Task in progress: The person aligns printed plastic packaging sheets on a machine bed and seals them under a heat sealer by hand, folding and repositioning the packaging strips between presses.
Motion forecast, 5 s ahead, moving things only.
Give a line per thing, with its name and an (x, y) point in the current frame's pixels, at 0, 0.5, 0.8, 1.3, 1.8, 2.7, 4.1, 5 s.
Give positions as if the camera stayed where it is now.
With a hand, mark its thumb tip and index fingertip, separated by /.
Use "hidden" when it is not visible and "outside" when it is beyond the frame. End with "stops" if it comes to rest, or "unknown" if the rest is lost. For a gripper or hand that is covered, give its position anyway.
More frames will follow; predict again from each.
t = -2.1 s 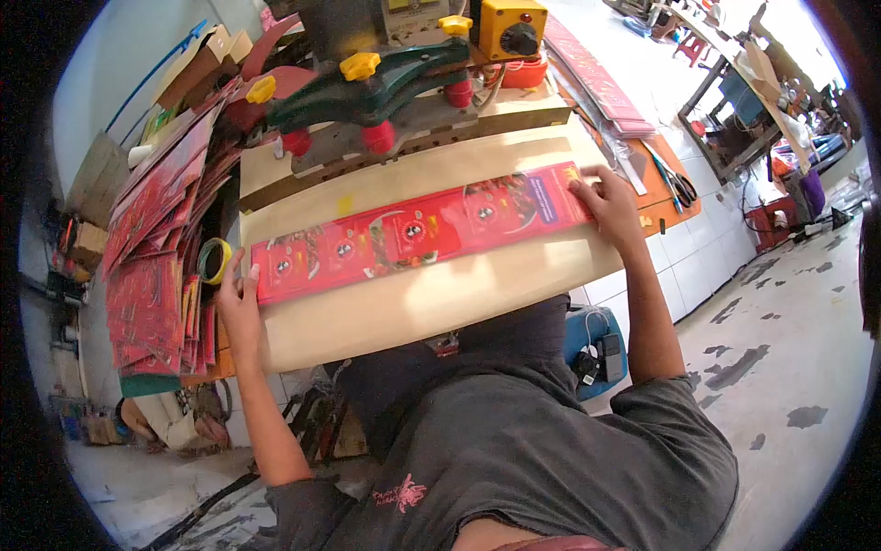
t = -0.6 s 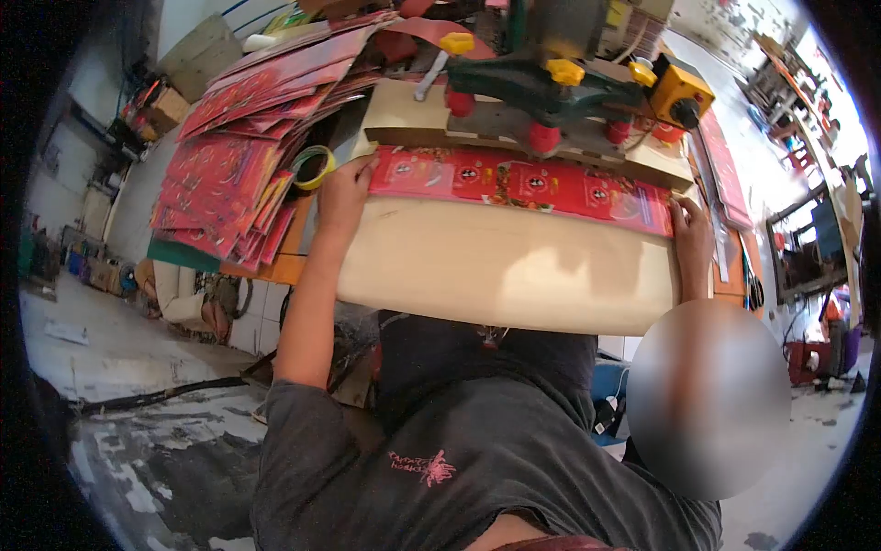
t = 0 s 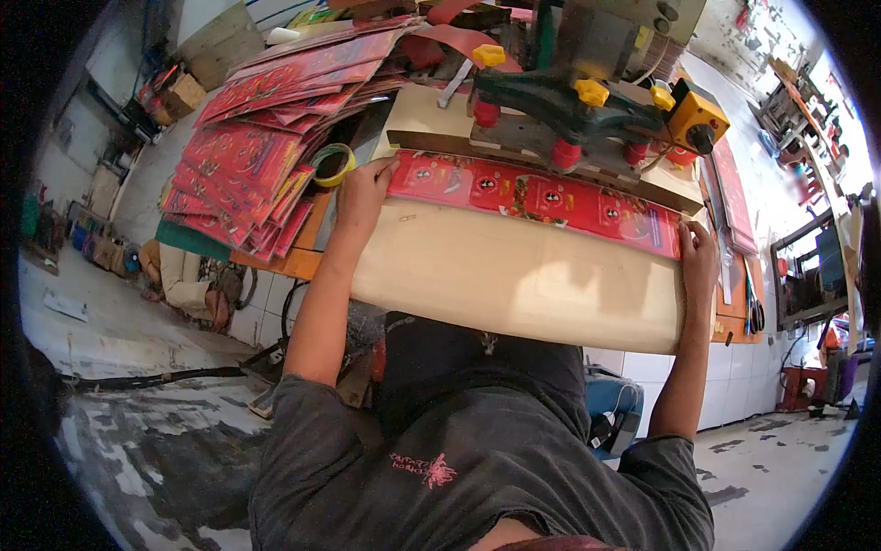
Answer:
left hand: (395, 165)/(393, 160) (400, 162)/(395, 157) (398, 163)/(395, 157) (396, 163)/(393, 159) (396, 168)/(394, 163) (394, 213)/(391, 198) stops
right hand: (683, 224)/(685, 225) (686, 226)/(687, 225) (684, 225)/(687, 224) (685, 224)/(686, 225) (686, 229)/(687, 225) (677, 268)/(681, 256) unknown

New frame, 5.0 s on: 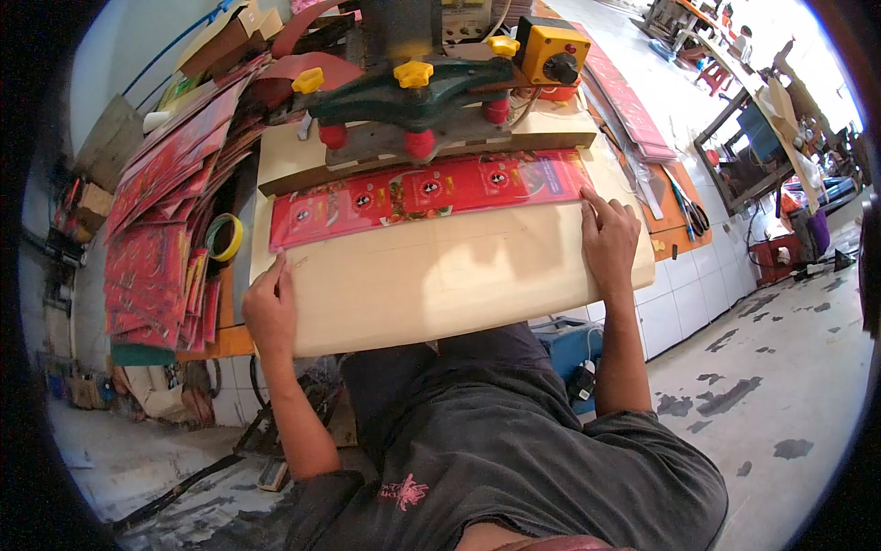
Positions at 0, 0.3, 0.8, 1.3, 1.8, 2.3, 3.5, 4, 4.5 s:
red printed packaging strip in clear plastic: (428, 189) (428, 188) (428, 188) (432, 188) (429, 189) (430, 188) (427, 282) (438, 335) (444, 336)
left hand: (283, 267)/(279, 252) (284, 268)/(280, 253) (271, 259)/(255, 240) (285, 208)/(277, 195) (286, 209)/(278, 203) (281, 205)/(271, 196) (249, 352)/(231, 338) (402, 293)/(398, 268) (464, 247)/(469, 230)
right hand: (588, 206)/(586, 192) (587, 207)/(586, 193) (592, 199)/(601, 180) (580, 163)/(580, 160) (578, 164)/(580, 159) (585, 161)/(593, 138) (594, 198)/(571, 202) (518, 260)/(504, 264) (505, 275)/(500, 275)

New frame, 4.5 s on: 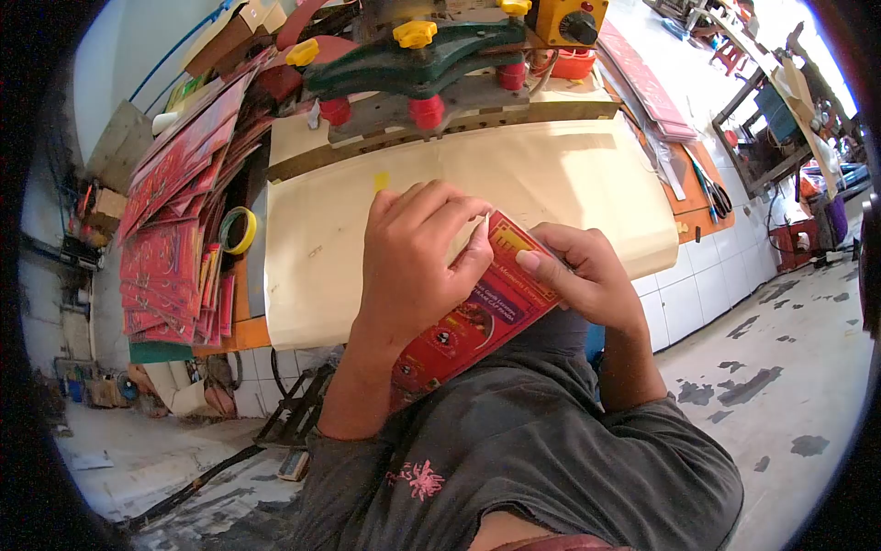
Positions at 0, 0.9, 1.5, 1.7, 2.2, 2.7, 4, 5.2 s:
red printed packaging strip in clear plastic: (461, 324) (482, 310) (541, 296) (541, 294) (548, 295) (536, 296) (509, 248) (176, 150)
left hand: (480, 230)/(484, 212) (347, 229)/(341, 215) (231, 323)/(213, 308) (286, 298)/(266, 275) (453, 309)/(447, 300) (421, 291)/(421, 288) (216, 359)/(215, 355) (141, 178)/(136, 193)
right hand: (524, 258)/(518, 259) (572, 252)/(562, 260) (727, 195)/(709, 180) (722, 188)/(704, 171) (726, 198)/(710, 178) (734, 199)/(717, 184) (719, 196)/(705, 178) (557, 255)/(545, 265)

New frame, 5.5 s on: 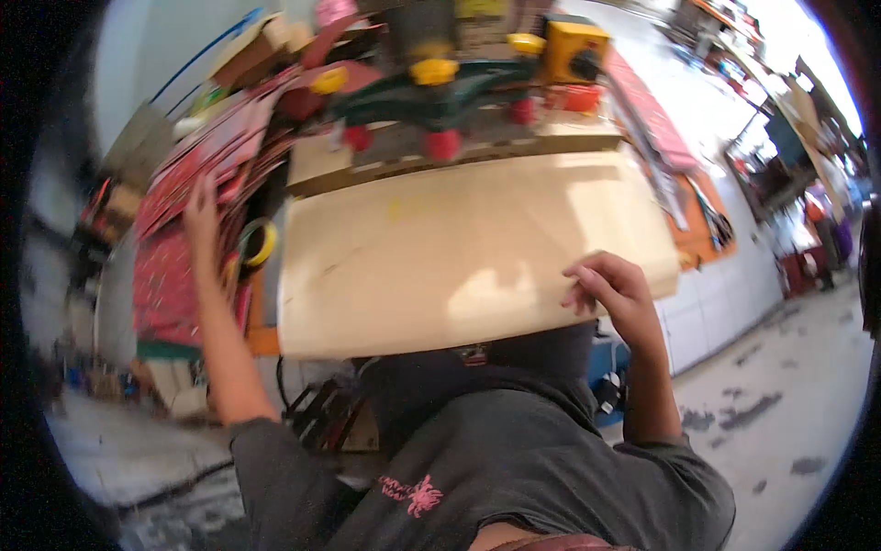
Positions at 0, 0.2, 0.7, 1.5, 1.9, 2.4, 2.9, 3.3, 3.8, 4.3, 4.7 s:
red printed packaging strip in clear plastic: (650, 113) (650, 113) (650, 113) (665, 103) (691, 120) (752, 162) (590, 227) (482, 272) (461, 260) (472, 254) (469, 240)
left hand: (209, 178)/(207, 172) (215, 189)/(207, 178) (258, 238)/(259, 214) (292, 282)/(297, 261) (309, 281)/(316, 264) (346, 290)/(354, 276) (306, 279)/(384, 240) (271, 279)/(279, 266) (239, 285)/(248, 278) (258, 270)/(260, 259) (259, 265)/(258, 253)
right hand: (583, 270)/(571, 276) (630, 227)/(614, 227) (667, 138)/(691, 145) (722, 139)/(717, 144) (748, 177)/(747, 169) (786, 300)/(782, 285) (758, 268)/(748, 253) (706, 224)/(688, 207) (671, 206)/(659, 193) (637, 201)/(630, 199) (641, 210)/(628, 205)

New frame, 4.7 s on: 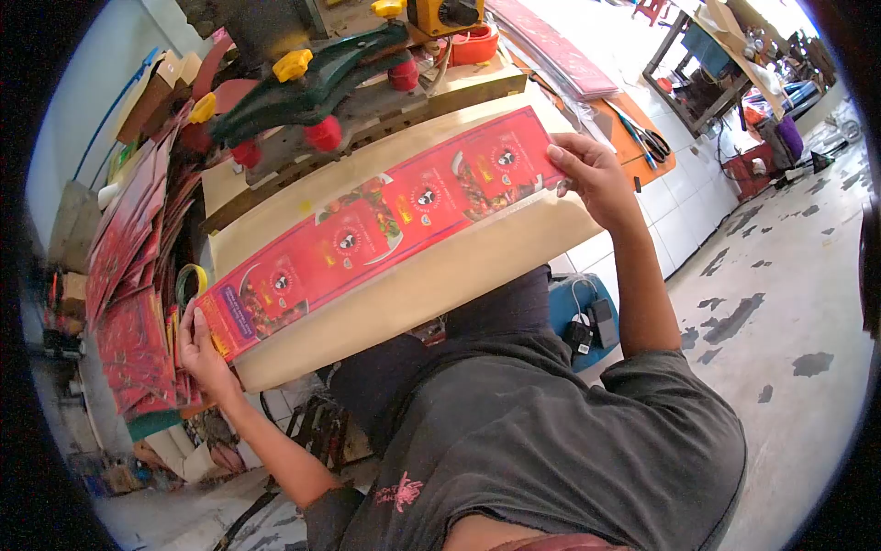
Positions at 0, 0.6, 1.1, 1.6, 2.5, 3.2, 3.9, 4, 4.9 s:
red printed packaging strip in clear plastic: (379, 225) (374, 184) (371, 181) (353, 193) (356, 192) (371, 183) (356, 190) stops
left hand: (195, 312)/(192, 300) (226, 251)/(223, 240) (226, 247)/(221, 245) (225, 251)/(221, 248) (225, 254)/(225, 251) (228, 247)/(224, 250) (226, 252)/(223, 249) (226, 248)/(223, 244) (233, 281)/(229, 275)
right hand: (554, 145)/(541, 142) (524, 130)/(518, 119) (518, 123)/(516, 120) (515, 121)/(515, 114) (518, 122)/(514, 116) (520, 122)/(518, 119) (516, 121)/(520, 118) (514, 120)/(516, 114) (526, 131)/(522, 125)

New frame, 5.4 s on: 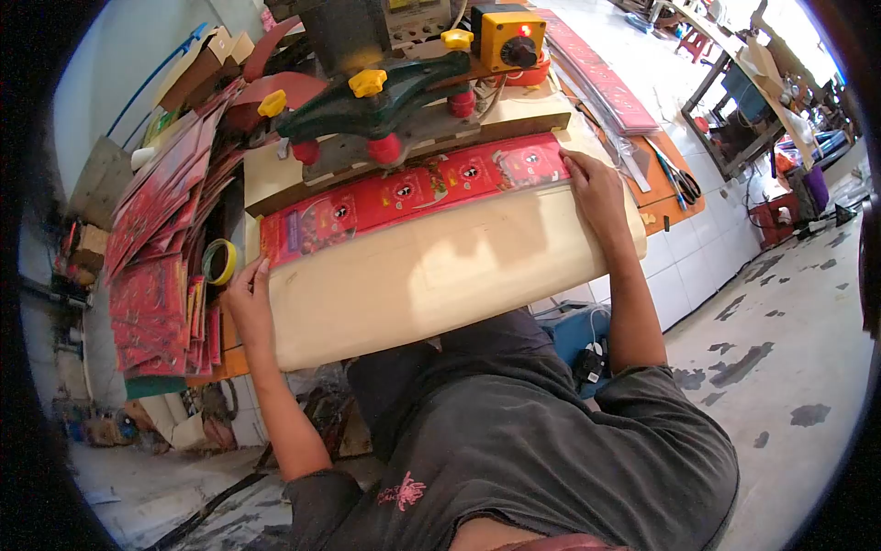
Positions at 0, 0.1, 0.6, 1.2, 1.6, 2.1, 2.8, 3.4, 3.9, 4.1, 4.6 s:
red printed packaging strip in clear plastic: (407, 191) (407, 191) (407, 189) (405, 191) (405, 192) (406, 192) (406, 191) (410, 194) (428, 286) (430, 332) (434, 334)
left hand: (263, 263)/(261, 257) (264, 264)/(261, 256) (264, 264)/(261, 255) (263, 263)/(262, 256) (263, 263)/(259, 258) (266, 233)/(262, 225) (270, 230)/(262, 222) (261, 238)/(250, 231) (223, 360)/(209, 351) (231, 353)/(225, 336) (433, 252)/(436, 235)
right hand: (570, 159)/(568, 152) (569, 160)/(567, 153) (570, 159)/(566, 152) (570, 160)/(567, 151) (569, 160)/(566, 153) (557, 147)/(556, 140) (558, 147)/(559, 143) (571, 143)/(574, 126) (581, 203)/(560, 206) (539, 241)/(528, 249) (486, 268)/(483, 279)

